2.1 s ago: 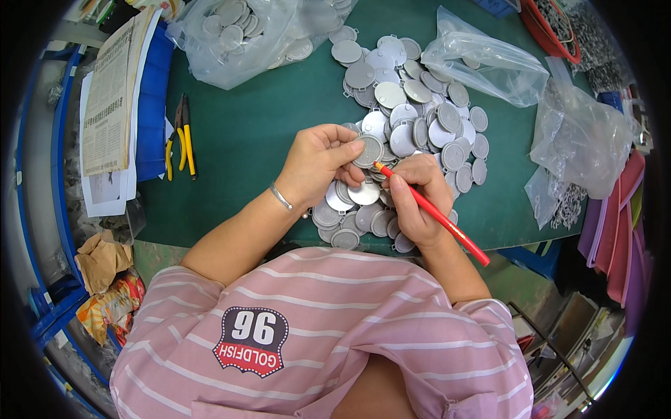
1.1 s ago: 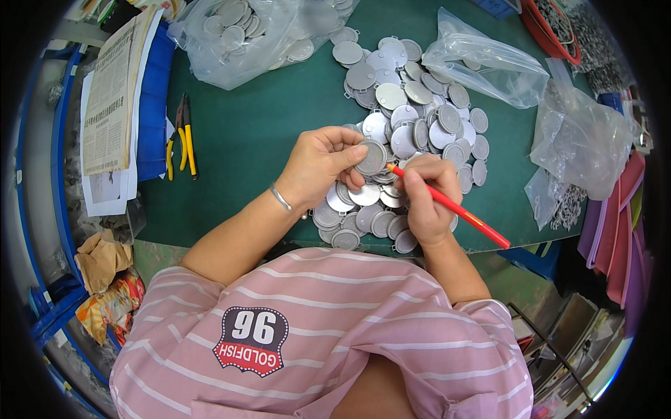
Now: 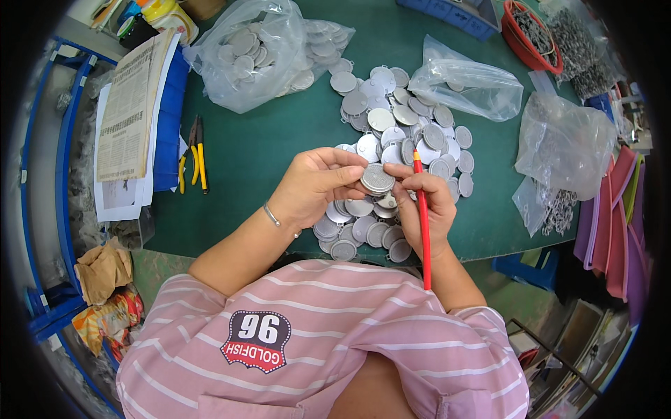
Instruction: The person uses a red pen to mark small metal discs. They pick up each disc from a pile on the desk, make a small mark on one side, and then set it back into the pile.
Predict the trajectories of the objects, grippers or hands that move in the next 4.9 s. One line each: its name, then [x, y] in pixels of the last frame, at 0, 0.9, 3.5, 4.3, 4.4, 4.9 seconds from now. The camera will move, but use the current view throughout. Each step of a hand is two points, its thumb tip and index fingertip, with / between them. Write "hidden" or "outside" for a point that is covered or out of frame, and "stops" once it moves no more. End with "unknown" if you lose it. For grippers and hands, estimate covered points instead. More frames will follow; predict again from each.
red pen: [424, 220] [425, 208] hidden [439, 205] [438, 205] [418, 194]
silver metal disc: [377, 178] [374, 175] [370, 162] [371, 165] [372, 166] [373, 170]
left hand: [358, 164]/[364, 162] [366, 176]/[369, 175] [361, 160]/[361, 154] [363, 163]/[362, 157] stops
right hand: [397, 184]/[405, 181] [398, 172]/[403, 167] unknown

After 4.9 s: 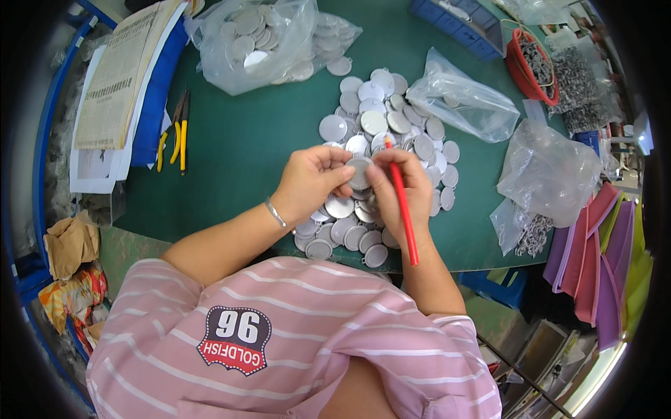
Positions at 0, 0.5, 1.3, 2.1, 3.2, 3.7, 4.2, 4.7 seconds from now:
red pen: [403, 202] [536, 80] [471, 218] [408, 221] [405, 240] [411, 242] [410, 238] [410, 235]
silver metal disc: [360, 173] outside hidden hidden hidden hidden hidden hidden
silver metal disc: [339, 65] [339, 65] hidden [355, 176] stops
left hand: [351, 168]/[352, 161] [323, 142]/[328, 139] [328, 88]/[333, 82] [353, 175]/[352, 159] [349, 172]/[346, 161] [350, 175]/[347, 164] [352, 177]/[349, 166] [351, 176]/[354, 165]
right hand: [376, 168]/[383, 159] [504, 38]/[500, 35] [447, 180]/[447, 173] [376, 187]/[379, 177] [376, 206]/[382, 209] [383, 207]/[387, 212] [385, 202]/[387, 207] [388, 200]/[393, 192]

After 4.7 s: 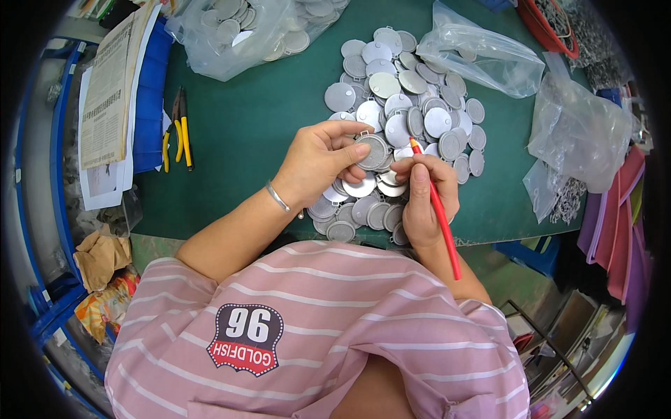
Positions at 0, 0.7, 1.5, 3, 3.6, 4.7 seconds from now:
red pen: [438, 208] [445, 203] [456, 200] [446, 210] [446, 204] [439, 210]
silver metal disc: [371, 151] [388, 154] hidden hidden hidden hidden
silver metal disc: [340, 97] [340, 97] [344, 94] [371, 142] stops
left hand: [366, 146]/[369, 134] [367, 146]/[372, 148] [342, 95]/[336, 73] [371, 136]/[364, 132] [372, 142]/[368, 138] [372, 141]/[368, 138]
right hand: [411, 170]/[415, 161] [407, 163]/[416, 155] [426, 158]/[425, 153] [413, 172]/[422, 176] [414, 165]/[421, 168] [404, 171]/[413, 178]

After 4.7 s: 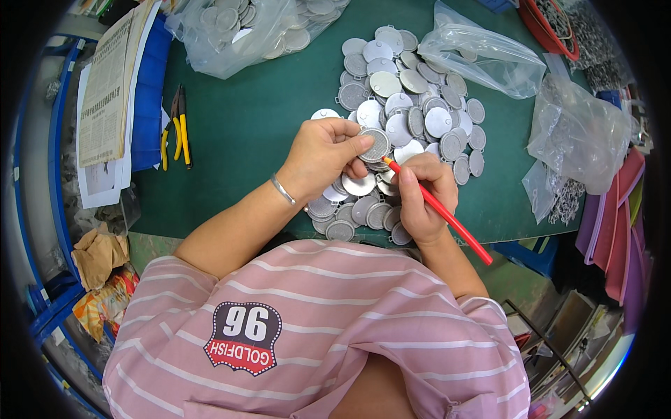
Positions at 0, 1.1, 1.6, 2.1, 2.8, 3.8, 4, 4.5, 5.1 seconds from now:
red pen: [438, 209] [411, 205] [471, 193] [466, 199] [434, 196] [438, 218] stops
silver metal disc: [372, 145] [376, 151] [392, 149] hidden hidden hidden hidden hidden hidden
silver metal disc: [332, 126] [332, 126] [332, 126] [332, 126] [380, 144] [373, 146] stops
left hand: [371, 140]/[367, 137] [373, 138]/[376, 136] [369, 140]/[374, 141] [312, 82]/[309, 67] [374, 129]/[373, 120] [370, 138]/[369, 140] [371, 139]/[368, 141] [368, 134]/[369, 139] [362, 129]/[370, 141]
right hand: [404, 171]/[413, 178] [383, 171]/[392, 161] [442, 145]/[446, 141] [439, 151]/[442, 147] [400, 147]/[411, 140] [399, 174]/[408, 180] [395, 170]/[405, 176] [393, 175]/[403, 180] [391, 175]/[400, 175]

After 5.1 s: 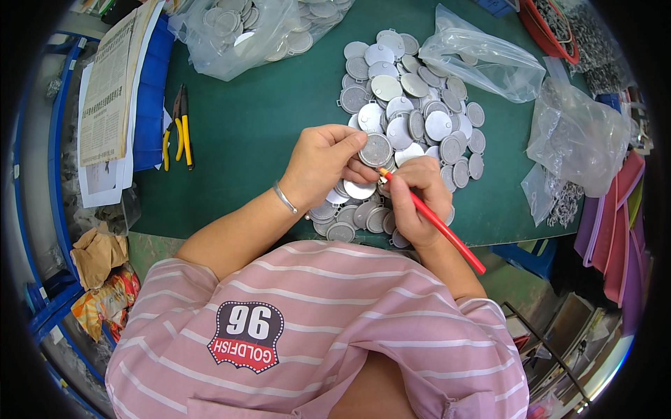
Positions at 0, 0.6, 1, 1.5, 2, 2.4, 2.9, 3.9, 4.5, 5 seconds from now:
red pen: [433, 220] [464, 198] [472, 207] [462, 211] [418, 210] [445, 202] [465, 207] [445, 209] [449, 205] [449, 206]
silver metal disc: [375, 150] [400, 158] outside hidden hidden hidden hidden hidden hidden hidden
silver metal disc: [320, 161] [320, 161] [320, 161] [320, 160] [344, 140] [363, 124] [376, 143] [372, 152] stops
left hand: [363, 132]/[370, 144] [373, 149]/[374, 138] [247, 22]/[239, 8] [318, 162]/[312, 141] [381, 154]/[376, 133] [363, 133]/[349, 108] [371, 133]/[365, 131] [366, 143]/[364, 139] stops
right hand: [391, 178]/[400, 178] [424, 149]/[431, 146] [442, 154]/[446, 151] [429, 163]/[433, 159] [386, 161]/[399, 153] [416, 149]/[423, 144] [437, 156]/[435, 150] [402, 166]/[412, 175] [409, 164]/[419, 170] [408, 163]/[416, 171]

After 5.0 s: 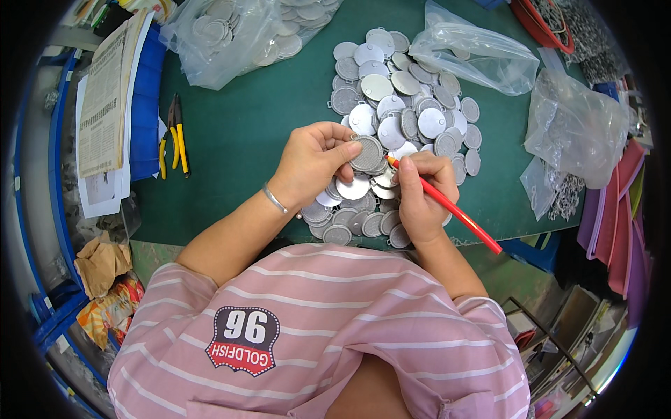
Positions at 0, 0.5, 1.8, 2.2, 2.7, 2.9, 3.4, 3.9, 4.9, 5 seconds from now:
red pen: [446, 204] [440, 211] [429, 216] [451, 199] [470, 194] [466, 210] [415, 206] [458, 162] [422, 203] [429, 200]
silver metal disc: [366, 153] [366, 151] [366, 152] [386, 153] [322, 75] [289, 65] [215, 52] stops
silver metal disc: hidden hidden hidden hidden hidden hidden hidden [333, 192] [373, 160] [372, 157]
pile of silver metal discs: [396, 133] [396, 133] [396, 133] [396, 133] [396, 133] [396, 133] [400, 132] [389, 120] [397, 111] [397, 111]
left hand: [360, 145]/[358, 142] [360, 143]/[356, 141] [360, 142]/[356, 142] [368, 147]/[372, 151] [290, 81]/[298, 81] [237, 42]/[220, 29] [342, 230]/[361, 164] [361, 141]/[344, 89] [363, 187]/[362, 171] [362, 179]/[359, 153]
right hand: [402, 162]/[411, 170] [394, 171]/[406, 182] [379, 176]/[391, 179] [406, 154]/[413, 148] [435, 152]/[436, 144] [427, 171]/[435, 160] [391, 216]/[409, 167] [425, 120]/[441, 98] [379, 165]/[389, 147] [378, 167]/[392, 144]

